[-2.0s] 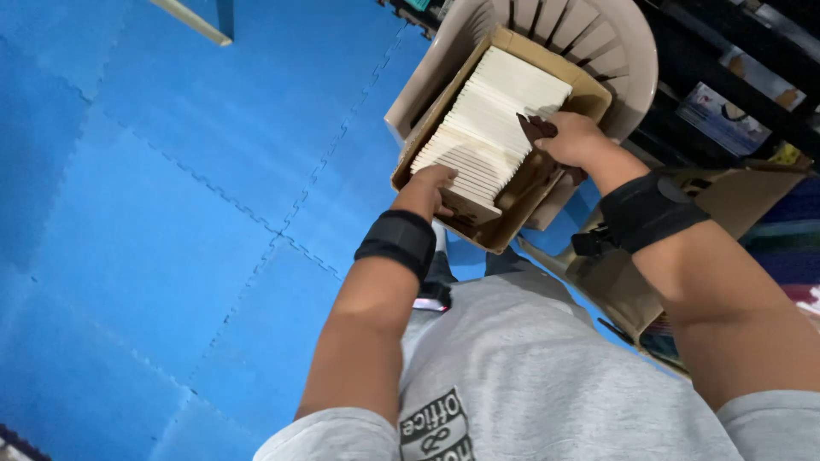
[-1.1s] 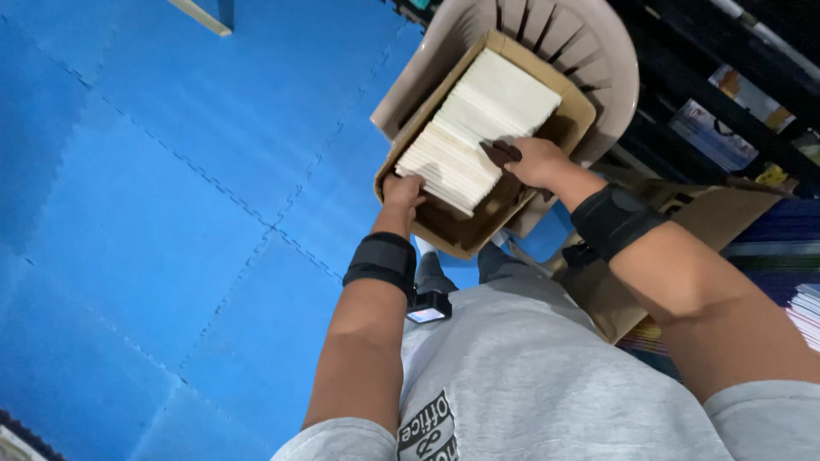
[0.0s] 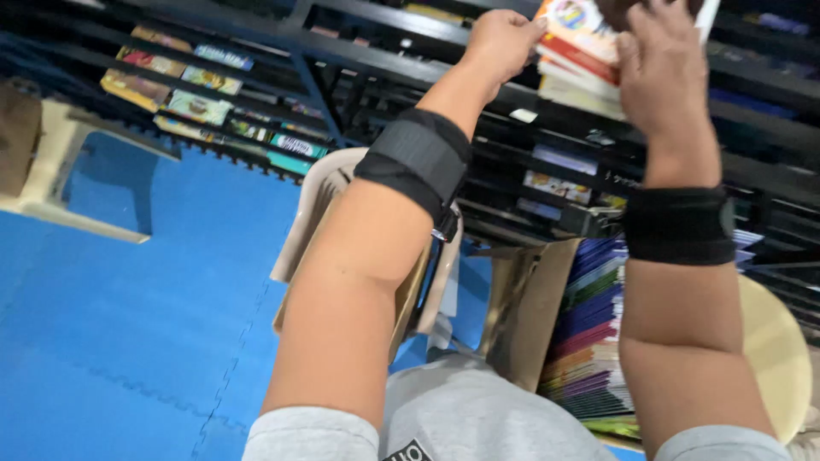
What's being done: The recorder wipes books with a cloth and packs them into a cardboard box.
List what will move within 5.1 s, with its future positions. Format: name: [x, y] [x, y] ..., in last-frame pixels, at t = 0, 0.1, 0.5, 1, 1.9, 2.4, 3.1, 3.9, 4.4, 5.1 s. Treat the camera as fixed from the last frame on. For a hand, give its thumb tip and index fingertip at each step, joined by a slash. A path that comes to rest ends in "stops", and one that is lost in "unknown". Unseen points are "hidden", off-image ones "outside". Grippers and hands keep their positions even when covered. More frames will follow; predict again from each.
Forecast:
brown cloth: [625, 10] [617, 15] [521, 6] [546, 57] [384, 135] [400, 207] [415, 270] [520, 134] [603, 26] [544, 13]
white board book with orange spine: [602, 28] [598, 36] [630, 47] [479, 125] [353, 189] [330, 306] [350, 307] hidden hidden hidden
white board book with orange spine: hidden hidden hidden [556, 63] [556, 63] hidden hidden [578, 58] [577, 36] [431, 117]
left hand: [547, 24]/[531, 36] [548, 28]/[531, 38] [537, 69]/[544, 35] [450, 226]/[452, 185] [354, 263]/[339, 231] [294, 293]/[303, 280] [318, 294]/[319, 295] [525, 33]/[508, 37] [543, 42]/[546, 28] [449, 204]/[446, 158]
right hand: [627, 41]/[633, 20] [629, 47]/[632, 24] [545, 72]/[554, 12] [469, 135]/[522, 79] [362, 203]/[360, 156] [347, 302]/[346, 276] [409, 282]/[418, 265] [630, 67]/[644, 57] [598, 51]/[604, 29] [460, 117]/[531, 62]

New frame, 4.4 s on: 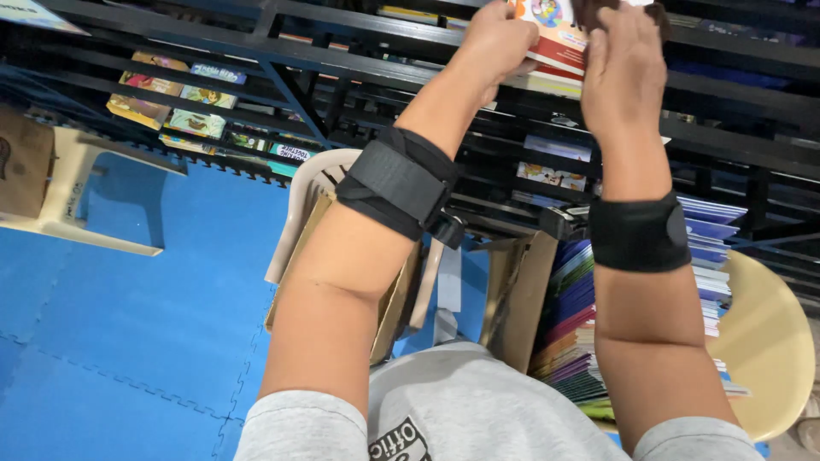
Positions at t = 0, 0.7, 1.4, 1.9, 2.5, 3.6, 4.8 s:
brown cloth: [600, 13] [532, 7] [294, 146] [333, 238] [355, 286] [639, 228] [431, 135]
white board book with orange spine: [570, 28] [407, 139] [133, 323] [282, 335] [329, 329] hidden hidden
white board book with orange spine: hidden [588, 37] [588, 37] hidden hidden [581, 103] [306, 251]
left hand: [537, 33]/[539, 18] [444, 212]/[437, 166] [331, 255]/[310, 217] [287, 288]/[262, 249] [325, 308]/[328, 310] [524, 55]/[494, 71] [370, 238]/[358, 210]
right hand: [595, 40]/[601, 16] [450, 122]/[521, 59] [301, 230]/[303, 163] [350, 287]/[349, 254] [355, 303]/[357, 278] [652, 241]/[660, 222] [410, 182]/[440, 131]

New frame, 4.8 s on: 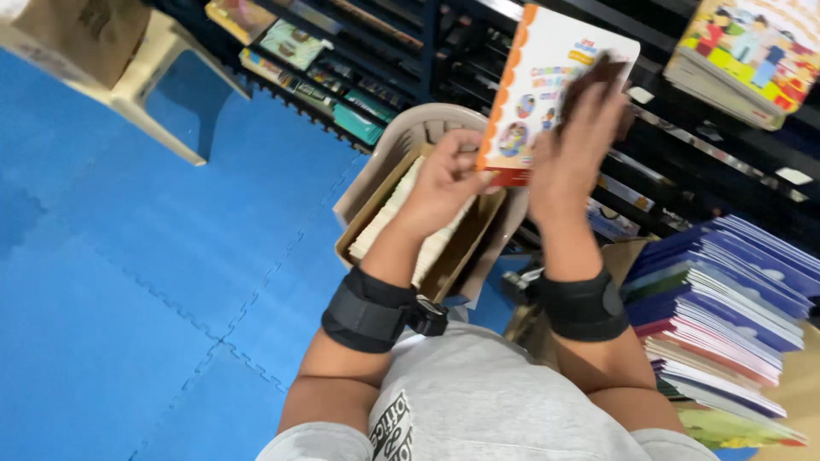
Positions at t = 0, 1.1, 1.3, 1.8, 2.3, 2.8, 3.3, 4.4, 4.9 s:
brown cloth: [592, 87] [466, 101] [453, 160] [433, 252] [401, 272] [427, 270] [422, 299] hidden [757, 38]
white board book with orange spine: [553, 97] [445, 128] [442, 163] [391, 259] [390, 266] [400, 286] hidden hidden hidden
yellow illustrated board book: [753, 46] [753, 46] [753, 46] [753, 46] [753, 46] [753, 46] [753, 46] [753, 46] [789, 17]
left hand: [488, 173]/[488, 143] [433, 186]/[436, 164] [429, 222]/[429, 185] [373, 244]/[382, 213] [368, 259]/[371, 262] [372, 265]/[376, 266] [367, 264]/[369, 265] [531, 157]/[527, 142] [683, 54]/[648, 44]
right hand: [547, 130]/[604, 84] [428, 169]/[447, 116] [462, 142]/[465, 111] [429, 275]/[428, 249] [406, 291]/[408, 273] [429, 276]/[436, 260] [427, 314]/[431, 299] unknown

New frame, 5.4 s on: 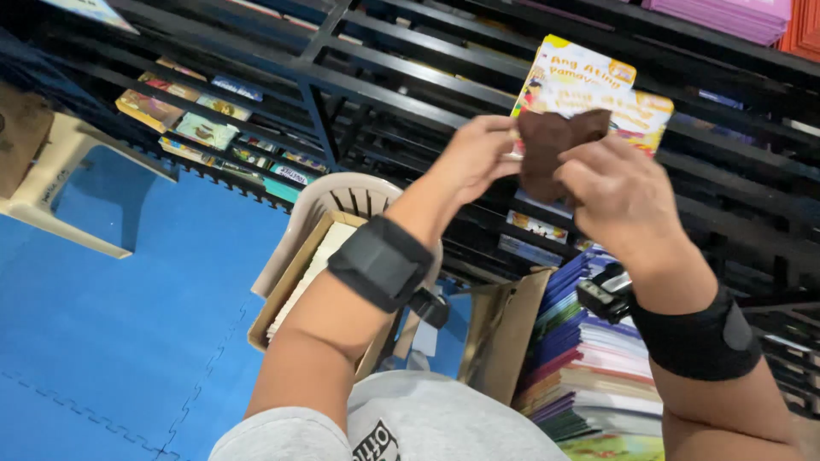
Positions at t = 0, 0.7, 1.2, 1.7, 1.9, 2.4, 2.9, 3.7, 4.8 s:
brown cloth: [553, 147] [449, 153] [415, 220] [416, 253] [417, 265] [344, 336] [373, 344] hidden [407, 273]
yellow illustrated board book: [602, 131] [395, 185] [325, 249] [351, 272] [356, 285] [315, 345] [331, 353] [343, 357] hidden
left hand: [518, 139]/[525, 127] [388, 253]/[388, 213] [298, 277]/[298, 241] [327, 321]/[332, 287] [331, 328]/[348, 308] [299, 338]/[318, 330] [316, 343]/[319, 346] [327, 344]/[329, 337] [351, 330]/[350, 333]
right hand: [576, 195]/[565, 179] [392, 207]/[425, 160] [387, 208]/[392, 195] [405, 248]/[383, 237] [398, 275]/[397, 258] [347, 357]/[332, 337] [364, 354]/[380, 339] [370, 368]/[382, 363] [392, 252]/[401, 231]

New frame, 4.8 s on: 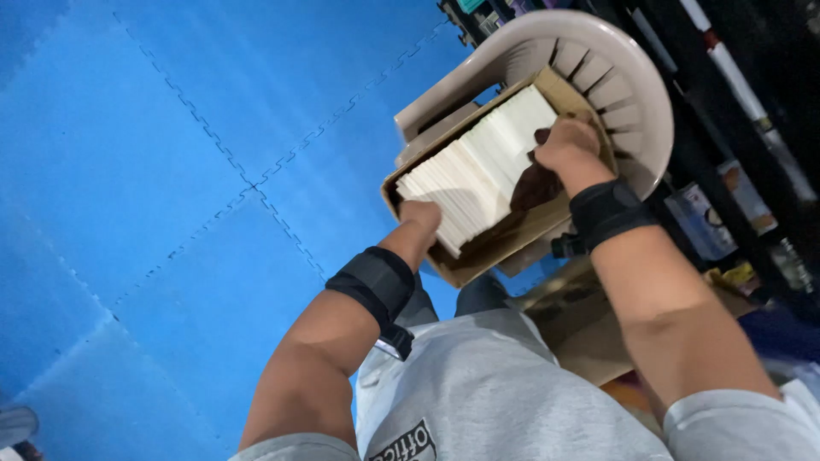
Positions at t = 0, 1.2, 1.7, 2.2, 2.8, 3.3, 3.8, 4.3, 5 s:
brown cloth: [536, 182] [596, 128] outside outside outside [810, 148] [773, 130] [723, 136] [452, 211]
yellow illustrated board book: hidden hidden outside outside [714, 179] [631, 164] [579, 177] [609, 180] [454, 218]
left hand: [438, 205]/[433, 205] [444, 164]/[411, 136] outside outside [644, 160]/[700, 114] [549, 194]/[575, 139] [526, 149]/[541, 115] [534, 219]/[573, 198] [432, 198]/[444, 201]
right hand: [536, 150]/[559, 130] [590, 131]/[611, 106] outside outside [763, 128]/outside [744, 150]/[783, 85] [695, 155]/[726, 143] [730, 122]/[698, 72] [441, 220]/[458, 213]

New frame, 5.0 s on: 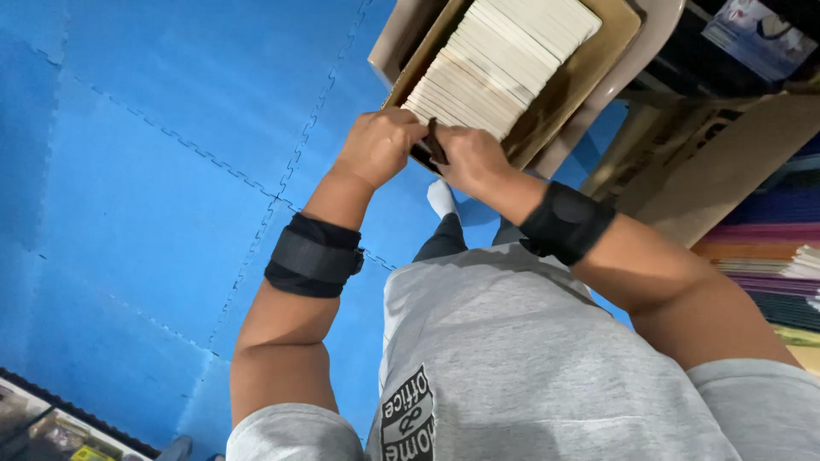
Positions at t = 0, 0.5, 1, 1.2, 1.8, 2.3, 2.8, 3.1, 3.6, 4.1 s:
brown cloth: [436, 141] [489, 139] [586, 128] [723, 75] outside outside outside outside outside [554, 28]
yellow illustrated board book: [425, 141] [453, 156] hidden hidden hidden hidden hidden hidden hidden hidden
yellow illustrated board book: hidden hidden hidden hidden outside outside outside outside outside [480, 77]
left hand: [407, 135]/[421, 133] [421, 132]/[426, 134] [424, 119]/[423, 120] [450, 84]/[450, 85] outside outside outside outside [543, 48]/outside [448, 141]/[459, 109]
right hand: [427, 155]/[442, 141] [488, 152]/[510, 135] [586, 137]/[603, 118] [747, 75]/[769, 54] outside outside outside outside [566, 7]/outside [525, 78]/[527, 32]

